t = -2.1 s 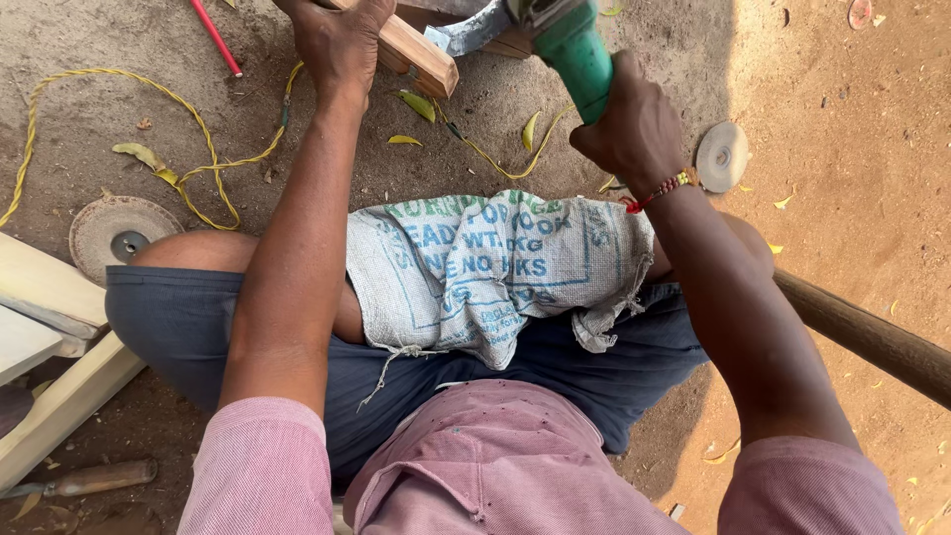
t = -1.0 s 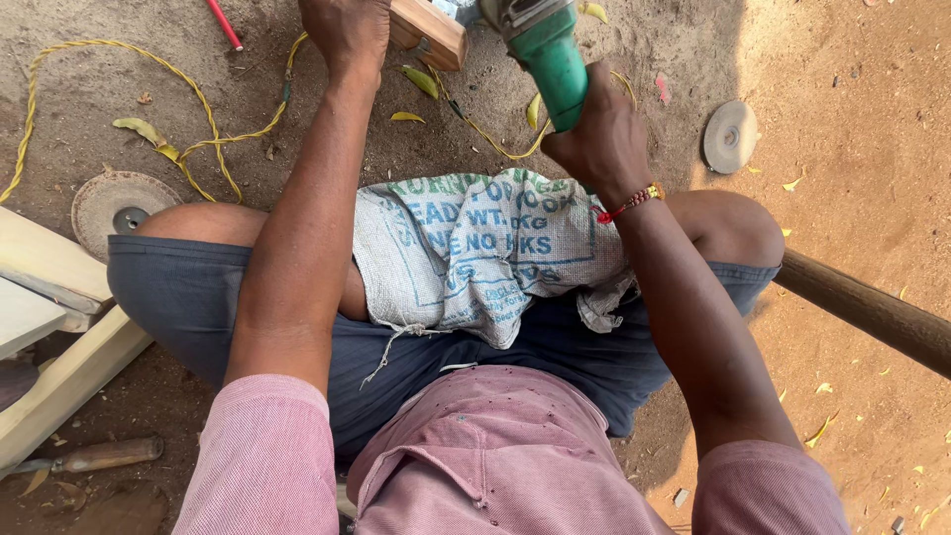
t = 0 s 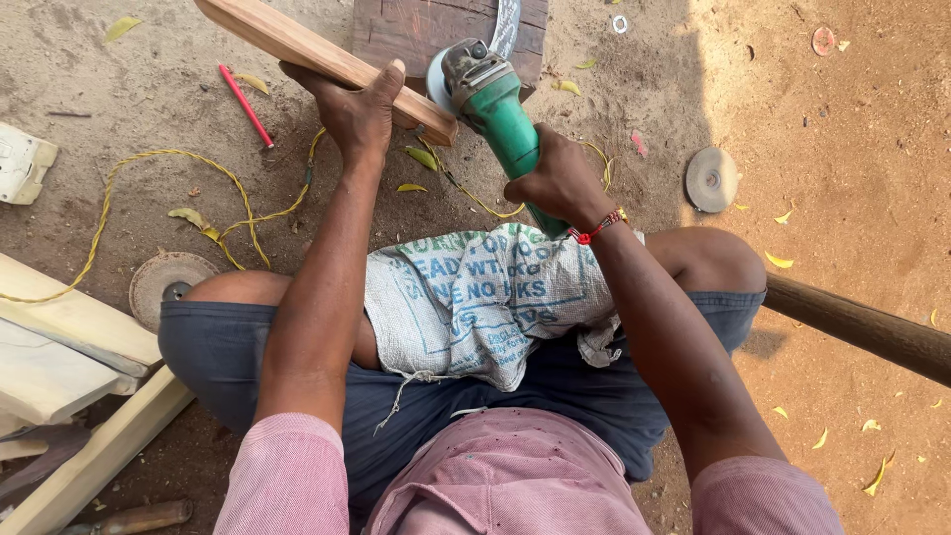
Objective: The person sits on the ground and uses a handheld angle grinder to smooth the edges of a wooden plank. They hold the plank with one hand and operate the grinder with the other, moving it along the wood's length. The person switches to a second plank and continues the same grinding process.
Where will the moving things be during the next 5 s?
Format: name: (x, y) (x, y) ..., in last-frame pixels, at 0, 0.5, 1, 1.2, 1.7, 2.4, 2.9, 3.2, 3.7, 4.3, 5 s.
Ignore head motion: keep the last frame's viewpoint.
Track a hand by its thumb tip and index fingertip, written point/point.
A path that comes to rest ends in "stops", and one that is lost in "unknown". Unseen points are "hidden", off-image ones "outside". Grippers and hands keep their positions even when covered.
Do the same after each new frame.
green angle grinder: (501, 116) (500, 112) (501, 112) (523, 112) (519, 103) (531, 109) (535, 116) (558, 83) (573, 36) outside (559, 28)
wooden plank with curved metal blade: (327, 61) (325, 61) (324, 59) (325, 61) (328, 64) (324, 67) (346, 67) (336, 60) (327, 57) (330, 57) (322, 52)
left hand: (400, 73)/(288, 63) (396, 72)/(284, 65) (397, 73)/(284, 67) (394, 74)/(285, 71) (396, 72)/(285, 72) (384, 74)/(278, 73) (392, 81)/(308, 42) (389, 83)/(295, 42) (389, 80)/(299, 42) (388, 80)/(301, 41) (383, 77)/(292, 37)
right hand: (513, 195)/(529, 149) (515, 189)/(531, 145) (516, 190)/(532, 143) (530, 187)/(548, 140) (537, 178)/(554, 134) (555, 177)/(568, 136) (555, 190)/(570, 142) (571, 161)/(591, 117) (583, 107)/(607, 54) (576, 67)/(603, 24) (570, 105)/(590, 59)

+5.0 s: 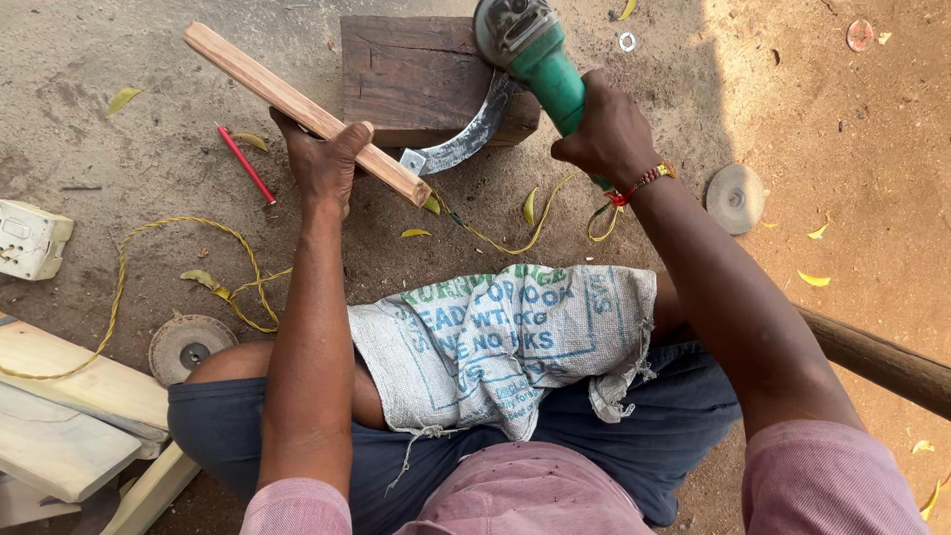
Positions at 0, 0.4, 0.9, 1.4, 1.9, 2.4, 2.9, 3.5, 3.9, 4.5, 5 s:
green angle grinder: (548, 71) (560, 78) (563, 110) (569, 118) (536, 151) (545, 119) (504, 162) (513, 151) (551, 95) (472, 182) (521, 115)
wooden plank with curved metal blade: (308, 113) (312, 118) (330, 123) (349, 134) (372, 140) (350, 129) (340, 120) (305, 124) (300, 120) (265, 97) (264, 99)
left hand: (367, 134)/(279, 98) (370, 138)/(282, 105) (367, 135)/(280, 98) (366, 128)/(314, 106) (372, 119)/(316, 109) (379, 119)/(315, 105) (379, 115)/(302, 98) (341, 133)/(264, 88) (344, 140)/(248, 80) (323, 129)/(222, 71) (317, 133)/(223, 72)
right hand: (563, 149)/(583, 100) (570, 147)/(594, 99) (581, 176)/(597, 124) (571, 176)/(595, 128) (556, 216)/(570, 168) (540, 191)/(570, 150) (508, 236)/(529, 190) (522, 229)/(546, 182) (556, 171)/(580, 121) (494, 251)/(509, 205) (536, 195)/(557, 152)

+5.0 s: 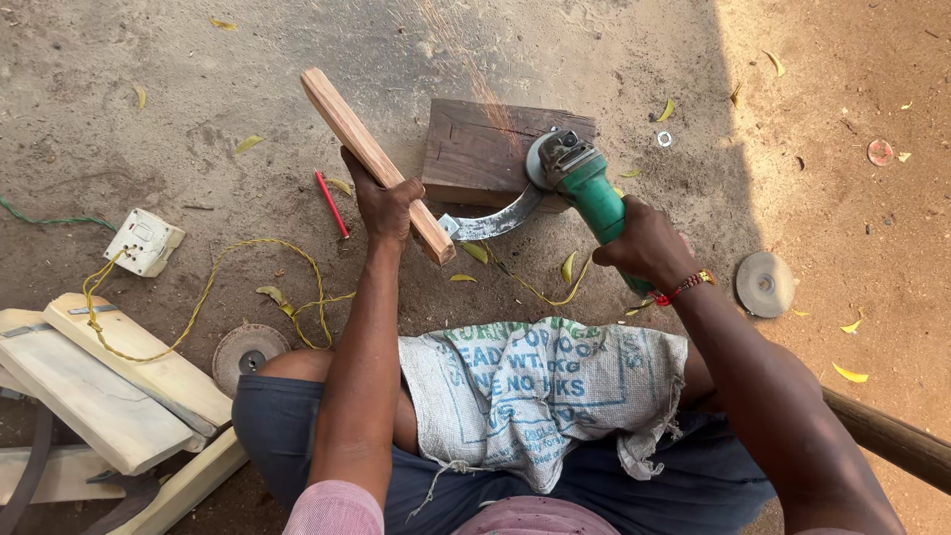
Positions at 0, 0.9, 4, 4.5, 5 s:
green angle grinder: (590, 192) (598, 155) (577, 232) (541, 236) (568, 208)
wooden plank with curved metal blade: (377, 163) (376, 161) hidden hidden (388, 190)
right hand: (600, 260)/(620, 225) (613, 212)/(629, 180) (562, 278)/(583, 241) (543, 292)/(558, 253) (572, 271)/(593, 232)

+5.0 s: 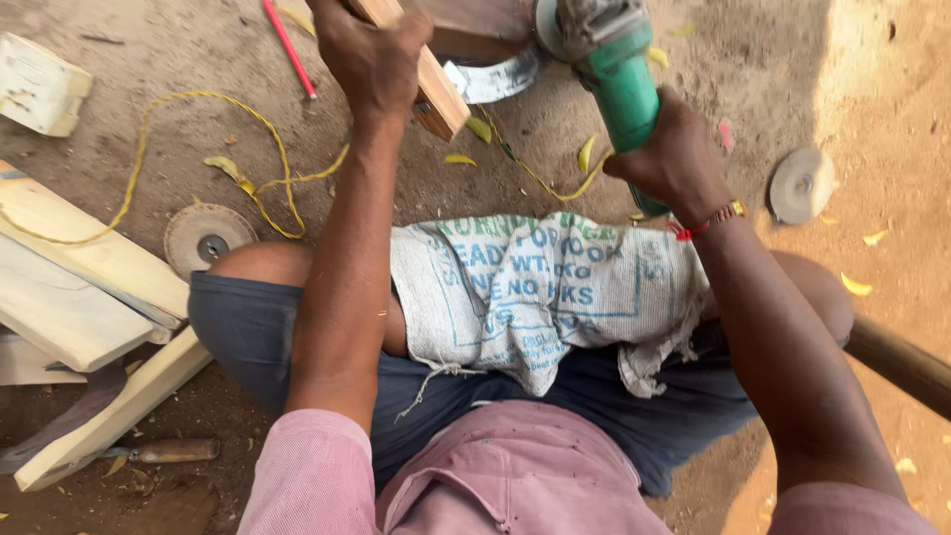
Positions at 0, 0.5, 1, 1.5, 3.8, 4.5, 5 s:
green angle grinder: (623, 82) (647, 19) (590, 102) outside (583, 103) (659, 58) (568, 118)
wooden plank with curved metal blade: (389, 27) outside outside outside hidden (396, 17) outside
right hand: (611, 166)/(646, 118) (625, 109)/(662, 68) (579, 185)/(609, 141) (619, 92)/(654, 47) (574, 183)/(605, 135) (639, 109)/(675, 54) (578, 199)/(600, 150)

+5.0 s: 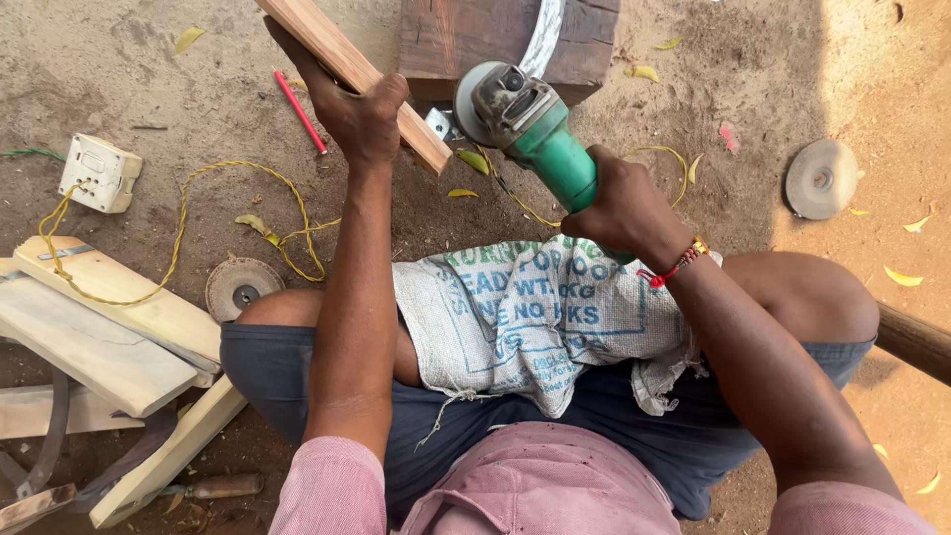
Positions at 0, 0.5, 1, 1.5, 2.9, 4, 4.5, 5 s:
green angle grinder: (551, 150) (608, 48) (661, 56) (628, 87) (620, 100) outside (891, 31) (694, 25)
wooden plank with curved metal blade: (348, 65) (318, 34) (289, 6) (409, 119) (430, 148) (497, 238) (471, 263) (537, 244)
left hand: (394, 84)/(278, 24) (389, 87)/(275, 14) (391, 50)/outside (450, 86)/(362, 16) (401, 95)/(303, 26) (514, 282)/(468, 207) (519, 293)/(417, 219) (576, 273)/(498, 204)
right hand: (572, 226)/(589, 175) (617, 138)/(641, 85) (638, 155)/(658, 107) (623, 188)/(633, 133) (619, 194)/(630, 143) (857, 127)/(883, 83) (809, 119)/(833, 76) (669, 121)/(700, 76)

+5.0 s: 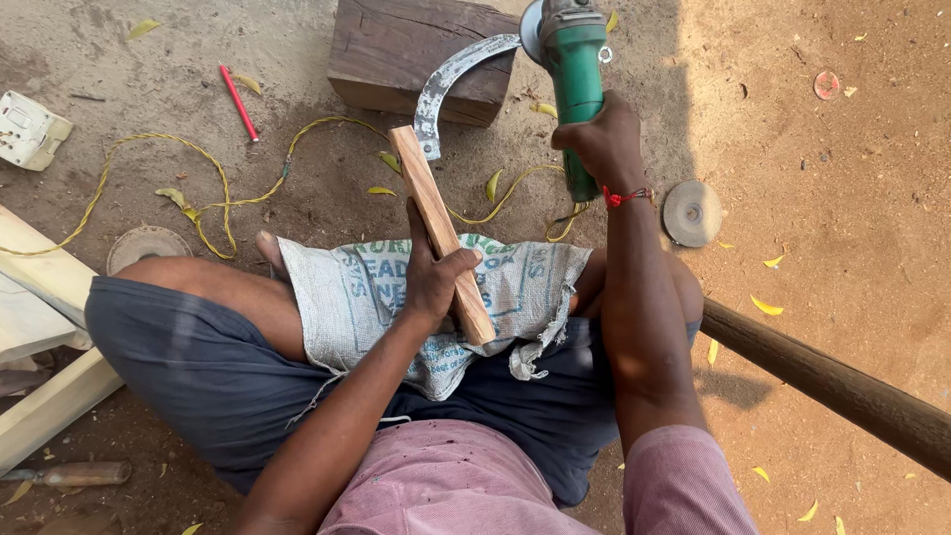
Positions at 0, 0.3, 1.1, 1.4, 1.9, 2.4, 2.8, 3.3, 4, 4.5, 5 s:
green angle grinder: (575, 67) (550, 68) (540, 67) (542, 74) (514, 92) (502, 131) (506, 130) (502, 120) (506, 122) (509, 114) (495, 127)
left hand: (472, 259)/(411, 197) (474, 260)/(411, 201) (474, 242)/(410, 194) (470, 240)/(410, 193) (470, 254)/(411, 193) (468, 261)/(414, 197) (465, 258)/(411, 193) (464, 253)/(409, 193) (475, 260)/(417, 212) (475, 261)/(417, 214) (477, 251)/(416, 206)
right hand: (559, 141)/(586, 111) (541, 140)/(575, 55) (540, 140)/(571, 58) (540, 143)/(574, 63) (514, 169)/(533, 85) (514, 192)/(523, 108) (515, 199)/(522, 118) (510, 195)/(520, 113) (514, 190)/(527, 108) (510, 180)/(528, 104) (507, 182)/(522, 108)

